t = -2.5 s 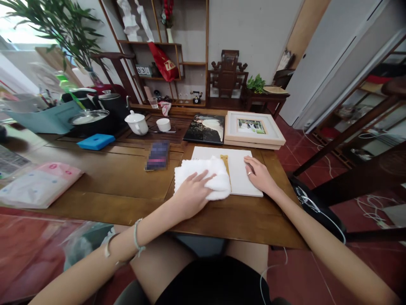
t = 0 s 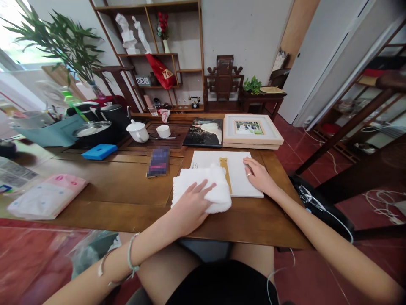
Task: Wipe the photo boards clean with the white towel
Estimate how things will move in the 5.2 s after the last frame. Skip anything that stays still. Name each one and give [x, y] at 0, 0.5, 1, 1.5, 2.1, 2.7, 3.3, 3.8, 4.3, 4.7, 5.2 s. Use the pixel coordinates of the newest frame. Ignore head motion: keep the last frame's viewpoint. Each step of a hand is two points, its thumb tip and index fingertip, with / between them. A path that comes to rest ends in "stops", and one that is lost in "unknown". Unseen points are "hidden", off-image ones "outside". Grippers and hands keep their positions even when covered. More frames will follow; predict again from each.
white towel: [202, 189] [200, 158] [205, 166] [225, 187] [226, 159] [227, 162] [235, 192] [212, 159] [190, 179] [163, 197] [167, 193]
left hand: [206, 209]/[210, 206] [208, 170]/[212, 164] [208, 181]/[216, 176] [229, 205]/[234, 202] [232, 174]/[234, 169] [232, 177]/[235, 172] [241, 212]/[241, 210] [217, 171]/[226, 164] [187, 195]/[198, 196] [166, 221]/[167, 222] [199, 150]/[195, 148]
right hand: [246, 168]/[240, 162] [246, 168]/[239, 162] [246, 168]/[240, 162] [246, 168]/[240, 162] [247, 170]/[240, 161] [246, 171]/[238, 160] [247, 169]/[240, 163] [246, 168]/[239, 162] [245, 168]/[239, 162] [229, 184]/[226, 168] [217, 199]/[215, 180]

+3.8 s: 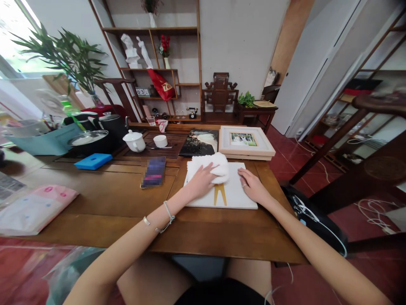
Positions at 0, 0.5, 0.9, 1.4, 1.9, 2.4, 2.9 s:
white towel: [208, 169] [185, 190] [157, 209] [162, 205] stops
white photo board with couple portrait and gold stand: [221, 186] [221, 186] [221, 186] [218, 183] [222, 180] [227, 176] [236, 114]
left hand: [213, 181]/[222, 174] [182, 206]/[194, 207] [160, 235]/[161, 236] [196, 160]/[191, 159] [202, 162]/[196, 161] [208, 160]/[203, 154] [192, 160]/[192, 148]
right hand: [241, 179]/[235, 173] [241, 179]/[235, 173] [224, 195]/[221, 178] [212, 211]/[211, 191] [218, 210]/[216, 192] [239, 199]/[227, 185] unknown

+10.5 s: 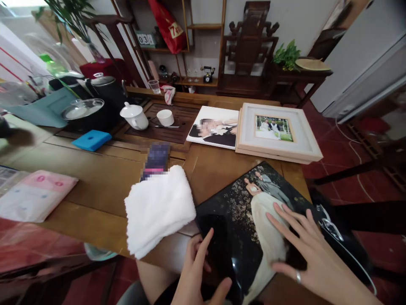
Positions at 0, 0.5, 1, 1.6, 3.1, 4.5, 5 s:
white towel: [159, 209] [159, 209] [159, 209] [159, 209] [201, 212] [282, 194] [278, 189]
dark wedding photo board: [252, 225] [257, 218] [251, 214] [250, 207] [239, 195] stops
left hand: [221, 274]/[212, 231] [206, 236]/[208, 213] [214, 243]/[206, 210] [212, 238]/[206, 211] [186, 280]/[190, 281] [213, 181]/[215, 172] [216, 200]/[219, 180]
right hand: [274, 259]/[268, 218] [258, 258]/[264, 220] [249, 249]/[255, 217] [242, 247]/[253, 218] [223, 277]/[229, 244] [291, 235]/[277, 228] [277, 218]/[271, 211]

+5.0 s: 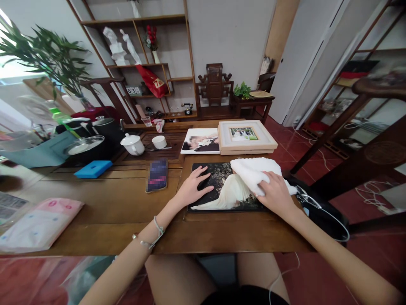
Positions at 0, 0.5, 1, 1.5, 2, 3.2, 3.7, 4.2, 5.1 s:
white towel: [259, 175] [253, 171] [252, 171] [253, 170] [251, 170] [235, 179] [233, 188] [242, 181] [242, 174]
left hand: [212, 188]/[212, 174] [213, 185]/[207, 173] [214, 191]/[210, 176] [206, 184]/[208, 172] [203, 182]/[207, 171] [200, 178]/[206, 168] stops
right hand: [260, 191]/[255, 188] [246, 183]/[238, 179] [245, 184]/[238, 179] [250, 184]/[242, 183] [249, 183]/[242, 180] [235, 197]/[237, 202] [232, 205]/[231, 206] [238, 197]/[234, 198] [238, 190]/[232, 188]

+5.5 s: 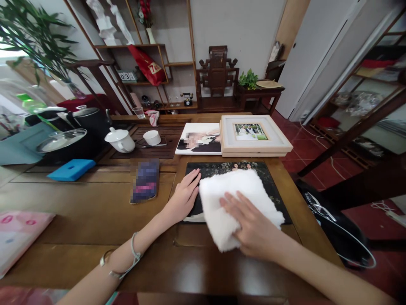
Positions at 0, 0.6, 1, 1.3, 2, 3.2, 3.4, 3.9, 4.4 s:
white towel: [239, 205] [247, 212] [225, 219] [226, 185] [241, 175] [266, 171] [253, 183] [264, 180] [270, 183]
right hand: [234, 230]/[235, 231] [231, 229]/[235, 230] [203, 239]/[206, 236] [215, 176]/[217, 181] [236, 194]/[233, 193] [258, 180]/[252, 178] [249, 205]/[239, 203] [263, 202]/[254, 203] [255, 190]/[249, 187]

